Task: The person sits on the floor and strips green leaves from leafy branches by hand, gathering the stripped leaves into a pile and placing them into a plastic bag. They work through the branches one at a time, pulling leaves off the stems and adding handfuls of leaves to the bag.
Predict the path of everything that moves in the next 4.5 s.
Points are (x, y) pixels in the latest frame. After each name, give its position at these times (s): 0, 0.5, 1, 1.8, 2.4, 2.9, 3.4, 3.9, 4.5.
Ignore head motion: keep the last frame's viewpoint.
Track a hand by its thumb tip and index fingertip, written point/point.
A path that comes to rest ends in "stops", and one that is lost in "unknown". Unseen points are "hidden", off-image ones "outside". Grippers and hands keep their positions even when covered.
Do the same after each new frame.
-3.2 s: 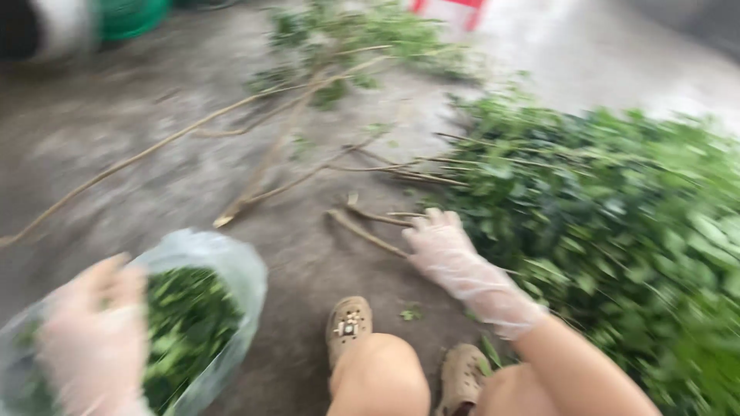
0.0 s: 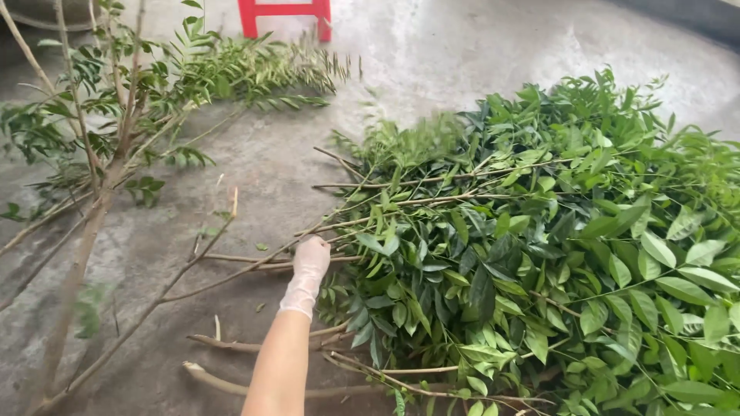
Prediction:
leafy branch: hidden hidden (475, 278) (527, 285) hidden (563, 329) (530, 334) (591, 366) (626, 385)
left hand: (325, 240)/(320, 239) (351, 245)/(336, 217) (396, 325)/(403, 318) (447, 323)/(439, 319) outside outside (473, 410)/outside outside outside

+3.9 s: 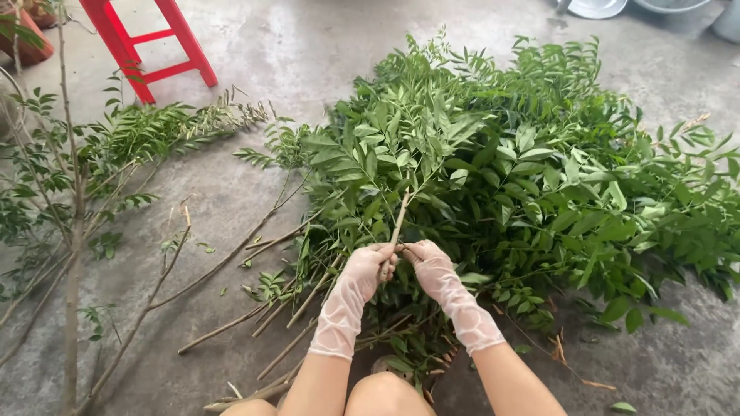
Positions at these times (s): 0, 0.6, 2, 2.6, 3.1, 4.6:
leafy branch: (405, 191) (424, 192) (440, 189) (449, 197) (461, 183) (442, 185)
bunch of stripped leaves: (462, 277) (485, 236) (502, 210) (496, 270) (474, 331) (525, 298)
left hand: (390, 246)/(399, 251) (418, 259)/(419, 261) (426, 251)/(419, 245) (432, 256)/(434, 256) (443, 249)/(443, 243) (426, 235)/(429, 246)
right hand: (407, 250)/(405, 245) (419, 255)/(416, 246) (457, 226)/(459, 227) (437, 257)/(441, 252) (447, 251)/(450, 256) (434, 255)/(438, 258)

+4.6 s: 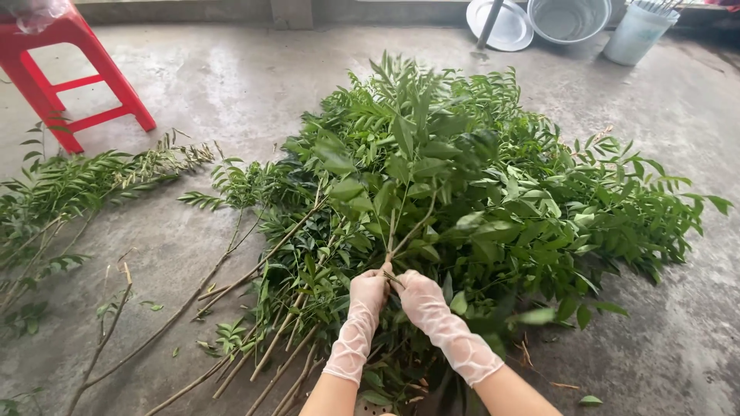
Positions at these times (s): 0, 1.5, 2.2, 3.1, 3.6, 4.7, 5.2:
leafy branch: (395, 214) (368, 201) (357, 191) (364, 177) (341, 187) (351, 176) (346, 176)
bunch of stripped leaves: (486, 314) (447, 241) (428, 173) (442, 185) (447, 310) (465, 188) (427, 242)
left hand: (386, 264)/(391, 275) (364, 260)/(374, 262) (362, 270)/(354, 265) (357, 270)/(355, 258) (342, 254)/(347, 250) (349, 259)/(341, 254) (347, 261)/(340, 253)
right hand: (396, 283)/(401, 286) (399, 262)/(391, 254) (371, 247)/(370, 241) (369, 225)/(363, 218) (366, 265)/(365, 256) (372, 245)/(370, 240) (378, 205)/(379, 198)

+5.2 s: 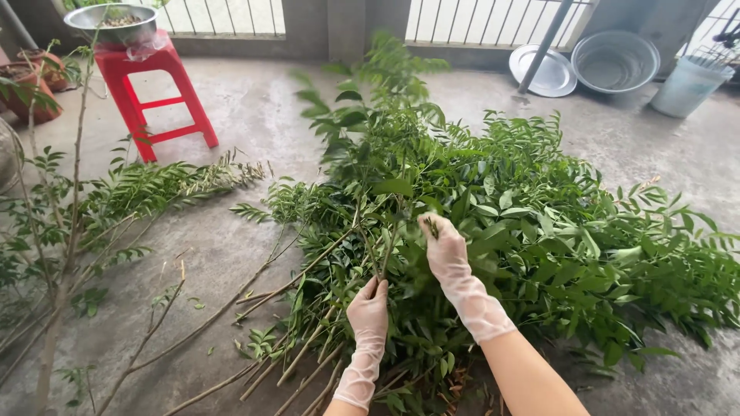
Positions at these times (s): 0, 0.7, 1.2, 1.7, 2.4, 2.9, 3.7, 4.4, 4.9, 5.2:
leafy branch: (390, 202) (406, 183) (442, 183) (387, 159) (438, 164) (406, 155) (428, 151) (368, 218) (349, 205) (375, 227)
bunch of stripped leaves: (462, 272) (461, 245) (496, 235) (438, 316) (484, 262) (463, 266) (464, 264) (476, 318) (465, 316) (416, 309)
left hand: (384, 281)/(378, 274) (384, 275)/(388, 273) (392, 283)/(399, 287) (372, 267)/(384, 272) (405, 287)/(412, 293) (384, 279)/(395, 288) (389, 283)/(389, 294) (378, 255)/(386, 261) (351, 235)/(346, 232) (365, 233)/(371, 245)
right hand: (418, 232)/(419, 225) (438, 199)/(442, 195) (436, 205)/(441, 199) (410, 253)/(419, 250) (449, 213)/(458, 205) (476, 194)/(475, 202) (456, 208)/(460, 206) (392, 288)/(389, 278) (411, 274)/(418, 273) (389, 250)/(382, 231)

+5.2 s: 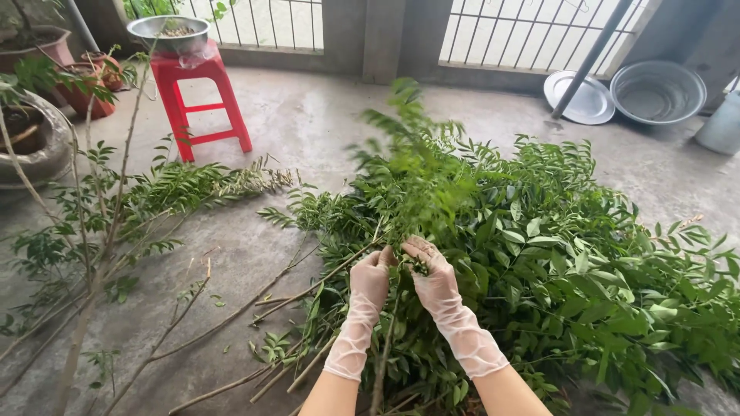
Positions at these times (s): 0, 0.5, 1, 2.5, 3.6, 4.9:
leafy branch: (398, 243) (387, 230) (414, 205) (361, 190) (391, 203) (343, 207)
bunch of stripped leaves: (434, 329) (435, 352) (413, 349) (450, 312) (434, 240) (415, 308)
left hand: (388, 248)/(392, 260) (375, 240)/(381, 246) (389, 236)/(391, 233) (364, 224)/(370, 224) (390, 235)/(388, 235) (347, 210)/(357, 210)
right hand: (410, 266)/(404, 247) (419, 285)/(426, 289) (403, 282)/(395, 267) (398, 292)/(395, 287) (430, 193)/(422, 176) (400, 241)/(396, 226)

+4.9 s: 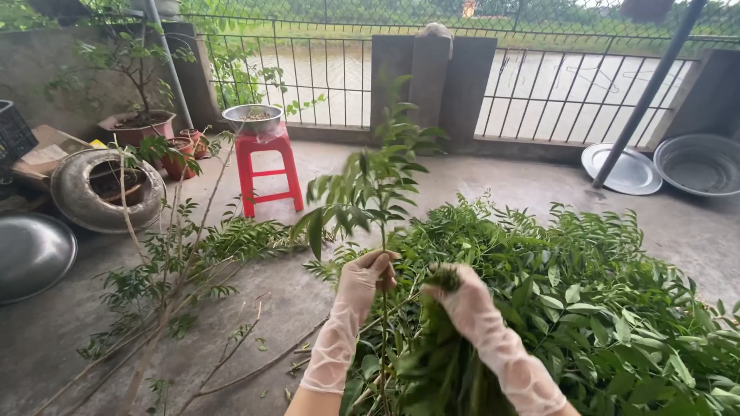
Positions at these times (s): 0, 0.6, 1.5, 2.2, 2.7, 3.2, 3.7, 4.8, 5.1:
leafy branch: (384, 254) (396, 242) (390, 241) (381, 238) (399, 238) (405, 239) (384, 288) (362, 288) (257, 308)
bunch of stripped leaves: (445, 352) (478, 309) (500, 281) (471, 312) (530, 259) (513, 261) (585, 245) (501, 352) (561, 280)
left hand: (387, 257)/(395, 257) (398, 235)/(405, 233) (396, 237)/(400, 238) (386, 228)/(379, 221) (398, 226)/(399, 223) (403, 227)/(411, 225) (430, 242)/(435, 243) (420, 265)/(440, 260) (364, 246)/(354, 238)
right hand: (432, 288)/(429, 274) (414, 277)/(404, 278) (428, 277)/(416, 259) (415, 274)/(413, 262) (428, 217)/(422, 202) (434, 241)/(425, 219) (466, 235)/(453, 230) (467, 293)/(479, 303) (619, 239)/(612, 238)

